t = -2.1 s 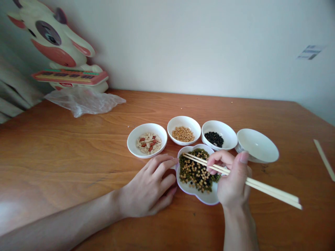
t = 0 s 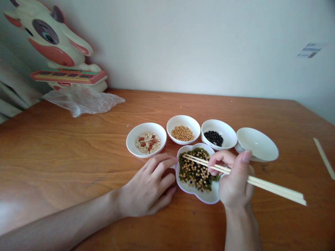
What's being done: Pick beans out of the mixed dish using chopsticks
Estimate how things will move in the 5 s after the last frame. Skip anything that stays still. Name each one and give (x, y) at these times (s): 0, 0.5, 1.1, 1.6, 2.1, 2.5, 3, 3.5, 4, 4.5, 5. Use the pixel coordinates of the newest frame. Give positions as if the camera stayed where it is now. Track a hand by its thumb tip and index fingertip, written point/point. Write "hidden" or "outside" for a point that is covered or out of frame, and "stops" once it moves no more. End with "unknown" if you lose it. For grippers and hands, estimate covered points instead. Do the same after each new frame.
pair of wooden chopsticks: (244, 178) (251, 181) (245, 178) (263, 191) (247, 175) (280, 191) (263, 184) (260, 182) (257, 178) stops
yellow soybean: hidden hidden hidden (189, 148) (189, 137) hidden hidden hidden hidden hidden hidden
right hand: (249, 153)/(209, 169) (260, 157)/(213, 170) (245, 152)/(209, 169) (294, 172)/(219, 173) (259, 149)/(212, 156) (299, 163)/(230, 167) (261, 158)/(224, 172) (262, 158)/(224, 172) (265, 157)/(224, 171) (264, 156)/(224, 172) (267, 158)/(225, 173)

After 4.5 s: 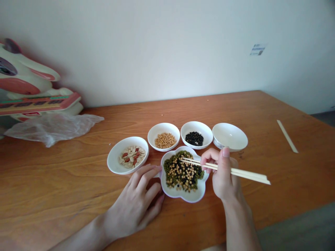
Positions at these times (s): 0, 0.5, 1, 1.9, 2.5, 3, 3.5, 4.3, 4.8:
pair of wooden chopsticks: (225, 170) (225, 171) (226, 171) (226, 173) (226, 172) (231, 174) (243, 172) (231, 172) (240, 168)
yellow soybean: hidden hidden hidden hidden hidden (181, 159) (177, 132) hidden hidden
right hand: (226, 149)/(202, 169) (228, 151)/(203, 170) (226, 150)/(202, 171) (223, 152)/(202, 172) (224, 152)/(202, 172) (233, 152)/(204, 171) (270, 151)/(211, 157) (229, 152)/(201, 170) (249, 146)/(208, 165)

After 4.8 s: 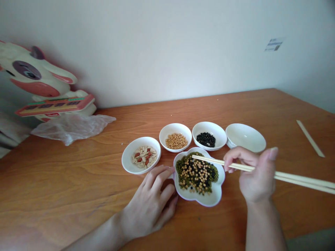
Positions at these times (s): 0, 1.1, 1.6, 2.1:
pair of wooden chopsticks: (266, 173) (267, 176) (257, 165) (250, 158)
right hand: (278, 149)/(226, 168) (277, 136)/(252, 176) unknown

